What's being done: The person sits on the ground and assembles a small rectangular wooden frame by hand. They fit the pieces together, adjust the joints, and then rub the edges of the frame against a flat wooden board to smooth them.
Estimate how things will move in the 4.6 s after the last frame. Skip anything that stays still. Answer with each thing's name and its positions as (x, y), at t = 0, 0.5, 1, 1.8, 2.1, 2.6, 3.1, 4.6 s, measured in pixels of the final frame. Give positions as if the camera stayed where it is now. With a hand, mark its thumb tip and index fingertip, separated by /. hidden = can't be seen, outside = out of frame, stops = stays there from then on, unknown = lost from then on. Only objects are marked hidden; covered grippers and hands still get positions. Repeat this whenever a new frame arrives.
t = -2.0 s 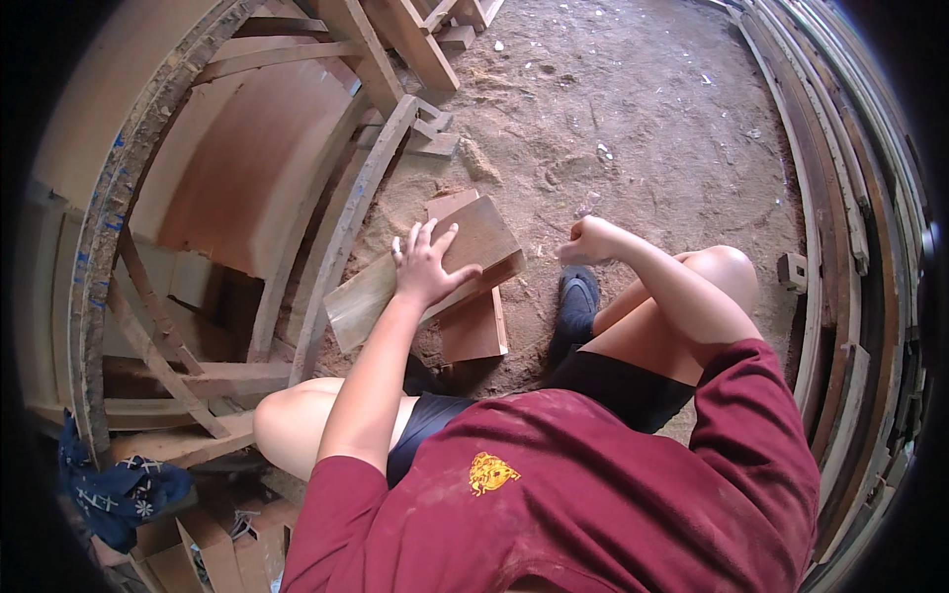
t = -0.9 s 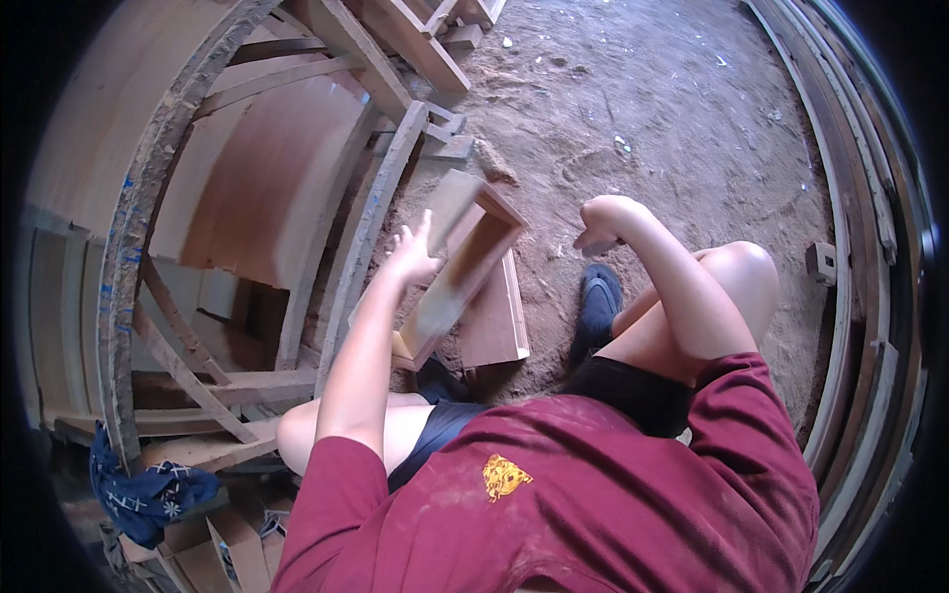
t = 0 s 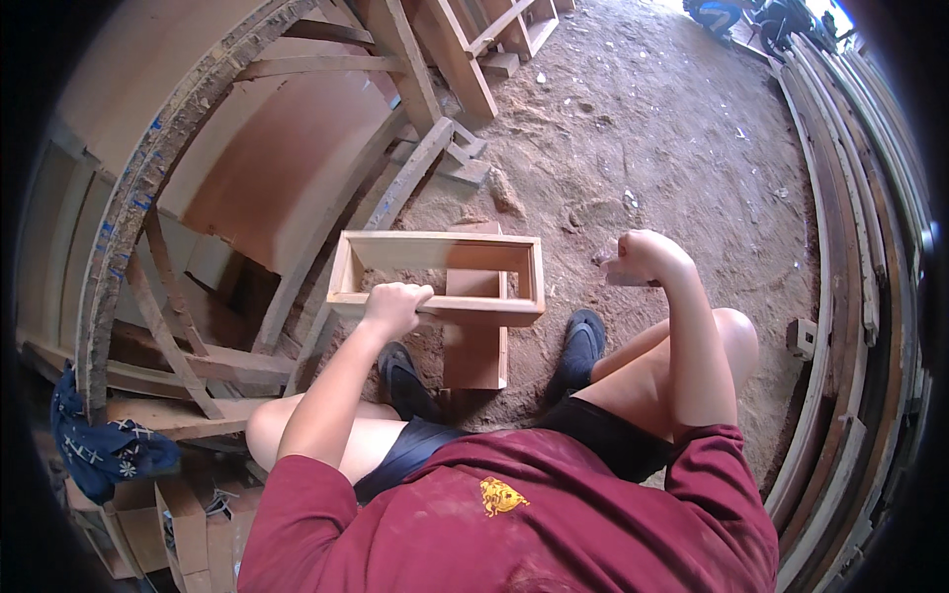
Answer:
rectangular wooden frame: (439, 277) (446, 282) (444, 283) (440, 284) (450, 281) (451, 281) (446, 284) (452, 314)
small piece of sandpaper: (626, 277) (628, 281) (598, 273) (581, 252) (585, 262) (581, 265) (575, 256) (546, 263)
left hand: (419, 309)/(423, 300) (428, 314)/(439, 302) (447, 315)/(455, 300) (455, 295)/(434, 287) (358, 292)/(356, 318) (362, 306)/(365, 313) (464, 320)/(459, 305) (482, 279)/(458, 268)
right hand: (608, 269)/(635, 271) (607, 280)/(632, 276) (580, 263)/(597, 262) (562, 268)/(580, 254) (570, 275)/(592, 263) (569, 277)/(587, 267) (553, 261)/(574, 261) (535, 247)/(552, 255)

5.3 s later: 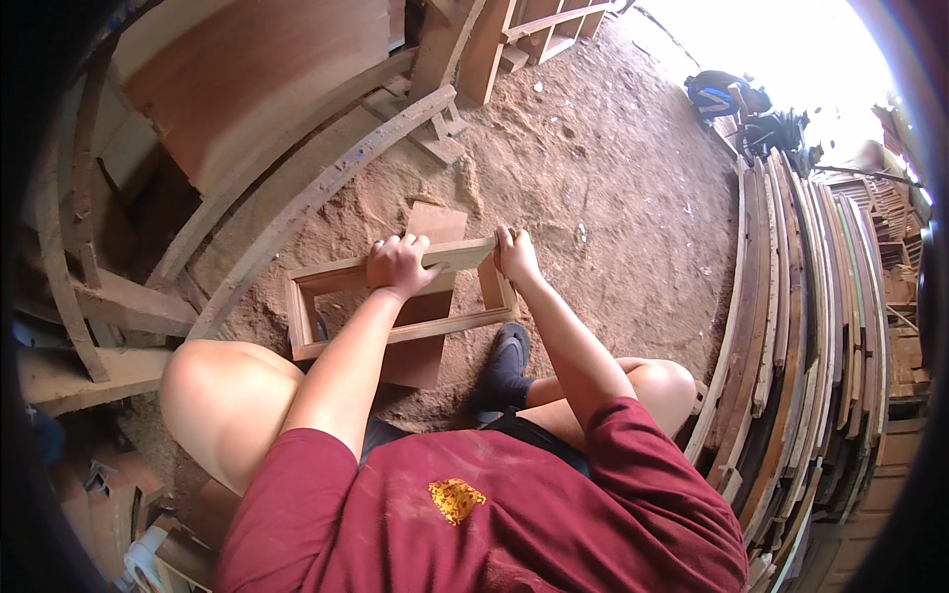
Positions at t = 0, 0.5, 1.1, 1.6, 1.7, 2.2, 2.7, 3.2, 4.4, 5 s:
small piece of sandpaper: (501, 242) (503, 245) hidden hidden hidden hidden hidden hidden (519, 277) (506, 255)
right hand: (501, 230)/(512, 243) (503, 233)/(513, 242) (532, 326)/(536, 324) (488, 405)/(481, 402) (495, 421)/(487, 420) (519, 351)/(518, 348) (513, 349)/(509, 352) (498, 401)/(487, 402) (509, 260)/(521, 273) (503, 232)/(510, 249)

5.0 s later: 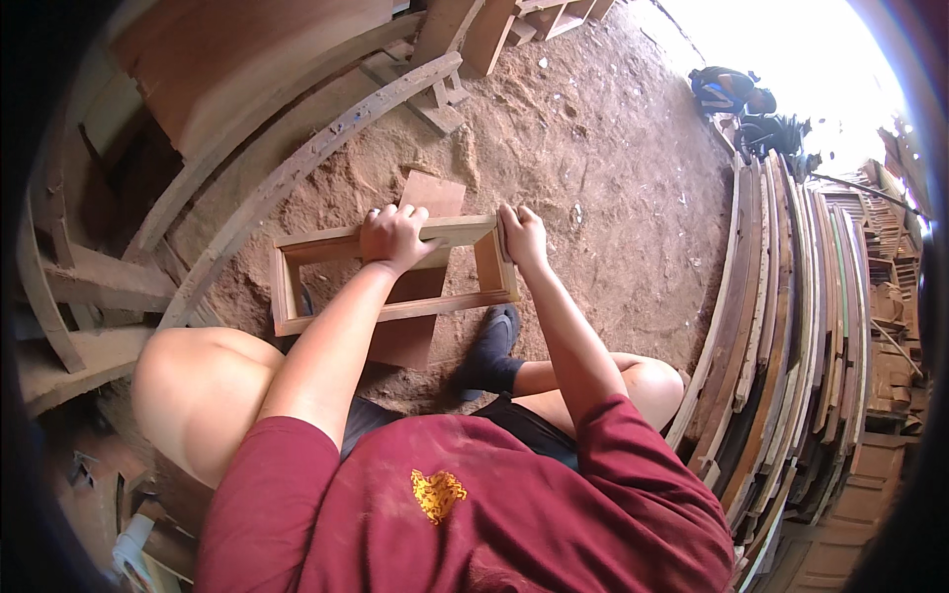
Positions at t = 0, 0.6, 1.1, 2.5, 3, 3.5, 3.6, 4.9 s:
small piece of sandpaper: (506, 231) (506, 236) (507, 227) (507, 241) (509, 253) (507, 247) (509, 235) (510, 244)
right hand: (505, 208)/(510, 225) (505, 215)/(512, 232) (501, 207)/(511, 227) (502, 220)/(513, 241) (504, 233)/(512, 249) (503, 227)/(510, 242) (505, 218)/(512, 233) (505, 231)/(522, 244)

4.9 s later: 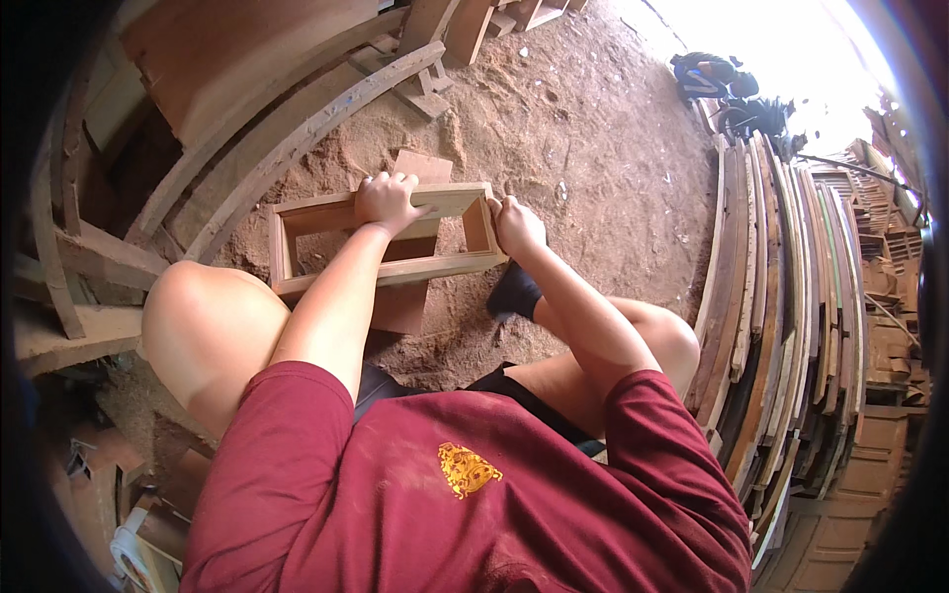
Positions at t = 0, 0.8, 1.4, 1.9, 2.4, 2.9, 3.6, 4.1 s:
small piece of sandpaper: (497, 213) (490, 191) (498, 217) (500, 215) (494, 215) (487, 198) (494, 215) (491, 219)
right hand: (491, 200)/(508, 213) (490, 177)/(500, 191) (493, 196)/(504, 207) (495, 193)/(504, 206) (493, 197)/(501, 209) (489, 184)/(496, 199) (494, 196)/(503, 209) (490, 200)/(501, 215)

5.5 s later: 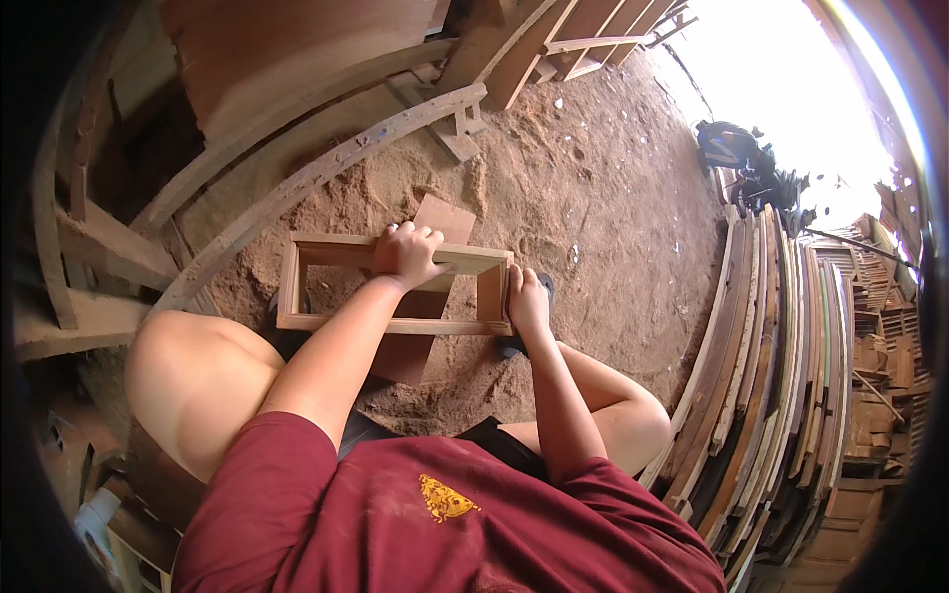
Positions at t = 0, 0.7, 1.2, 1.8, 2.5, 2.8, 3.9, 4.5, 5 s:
small piece of sandpaper: (512, 283) (513, 258) (512, 259) (512, 251) (506, 279) (513, 256) (512, 289) (509, 274) (512, 271)
right hand: (515, 262)/(517, 275) (516, 244)/(522, 256) (515, 247)/(523, 258) (515, 236)/(522, 248) (509, 261)/(514, 275) (516, 237)/(520, 254) (513, 268)/(516, 283) (513, 259)/(516, 273) (516, 256)/(517, 268)

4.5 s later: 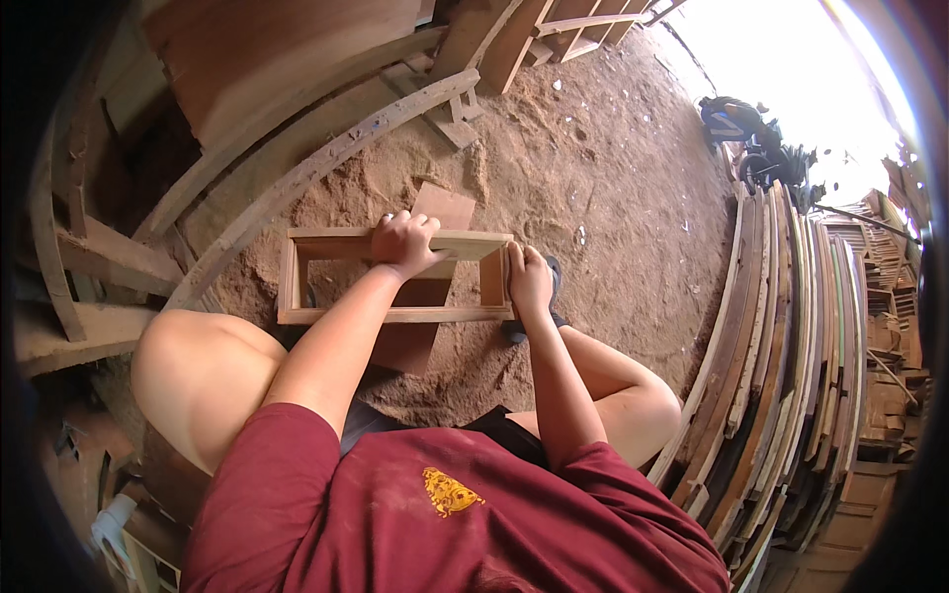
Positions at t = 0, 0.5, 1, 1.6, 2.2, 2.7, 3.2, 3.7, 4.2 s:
small piece of sandpaper: (512, 259) (514, 257) (514, 258) (515, 241) (514, 239) (514, 285) (510, 298) stops
right hand: (514, 244)/(518, 259) (517, 241)/(519, 254) (515, 241)/(519, 253) (519, 223)/(520, 238) (517, 221)/(520, 239) (515, 273)/(521, 286) (506, 285)/(513, 298) (500, 282)/(503, 290) (506, 284)/(510, 294)

